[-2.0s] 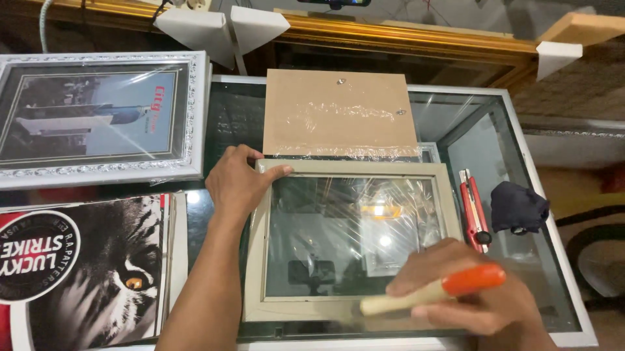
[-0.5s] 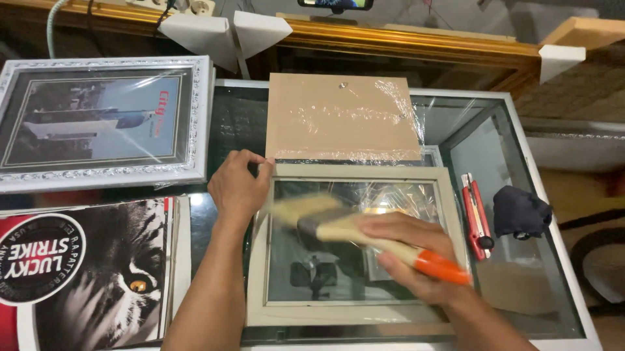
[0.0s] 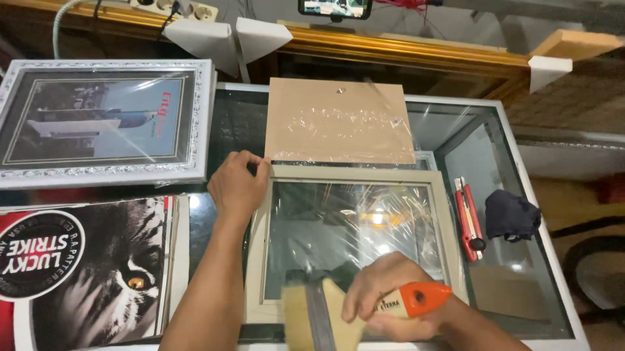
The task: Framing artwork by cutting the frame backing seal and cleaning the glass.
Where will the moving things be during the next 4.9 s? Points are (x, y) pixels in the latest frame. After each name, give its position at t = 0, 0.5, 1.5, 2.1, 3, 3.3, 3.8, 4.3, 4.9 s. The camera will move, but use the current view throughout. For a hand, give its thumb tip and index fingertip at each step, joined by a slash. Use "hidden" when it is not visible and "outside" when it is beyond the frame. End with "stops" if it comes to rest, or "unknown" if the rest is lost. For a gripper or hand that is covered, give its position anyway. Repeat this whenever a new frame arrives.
wide paintbrush with orange-tipped handle: (352, 310) (516, 253) (424, 186) (513, 192) (472, 268) (491, 159) (474, 224) (380, 214) (339, 208)
right hand: (372, 323)/(366, 320) (524, 242)/(523, 246) (441, 192)/(445, 179) (536, 185)/(533, 189) (497, 242)/(485, 240) (503, 172)/(505, 168) (516, 223)/(503, 217) (424, 201)/(411, 198) (370, 201)/(361, 193)

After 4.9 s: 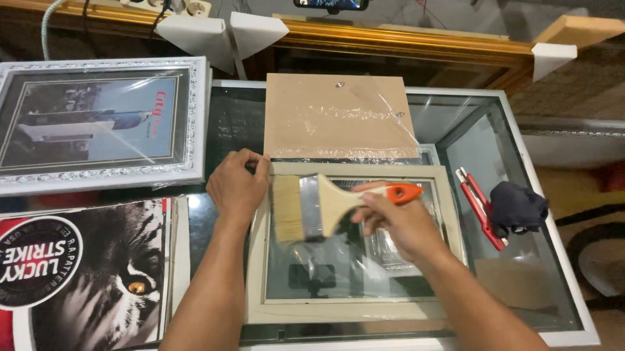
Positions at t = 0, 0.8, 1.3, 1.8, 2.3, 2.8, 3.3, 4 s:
wide paintbrush with orange-tipped handle: (340, 203) (382, 199) (358, 210) (490, 224) (443, 236) (343, 238) (407, 195) (413, 196)
left hand: (263, 163)/(260, 167) (284, 167)/(259, 165) (289, 176)/(261, 165) (292, 173)/(261, 164) (289, 174)/(259, 165) (281, 170)/(261, 168) (265, 161)/(257, 157) (261, 161)/(259, 162)
right hand: (371, 195)/(361, 187) (412, 194)/(405, 188) (390, 219)/(385, 200) (545, 203)/(525, 201) (494, 219)/(477, 216) (391, 219)/(384, 215) (453, 184)/(448, 184) (459, 181)/(451, 182)

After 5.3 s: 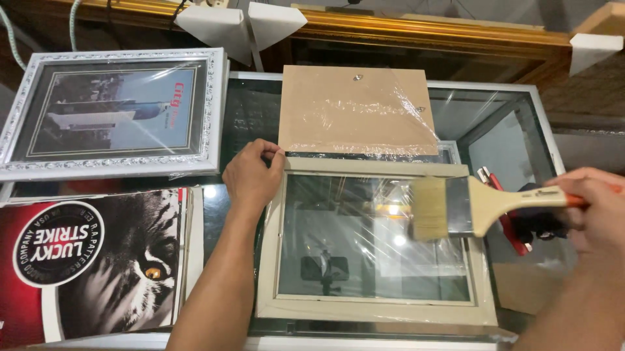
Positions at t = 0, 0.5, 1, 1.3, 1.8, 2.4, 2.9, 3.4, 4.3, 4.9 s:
wide paintbrush with orange-tipped handle: (491, 204) (444, 207) (352, 212) (491, 218) (399, 214) (358, 240) (462, 214) (499, 222) (484, 186) (433, 197)
right hand: (562, 183)/(549, 181) (512, 197)/(493, 192) (408, 214)/(399, 199) (562, 203)/(547, 202) (458, 204)/(446, 200) (420, 224)/(411, 224) (533, 179)/(519, 186) (566, 200)/(555, 204) (555, 156)/(551, 159) (448, 200)/(442, 185)

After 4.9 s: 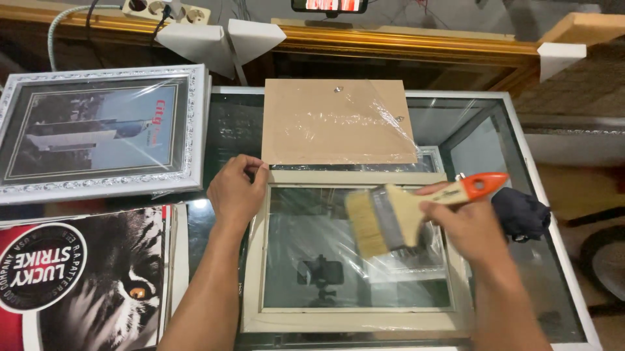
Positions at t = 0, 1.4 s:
wide paintbrush with orange-tipped handle: (415, 207) (441, 302)
left hand: (262, 171)/(259, 172) (286, 182)/(262, 176)
right hand: (429, 209)/(424, 194) (444, 332)/(409, 310)

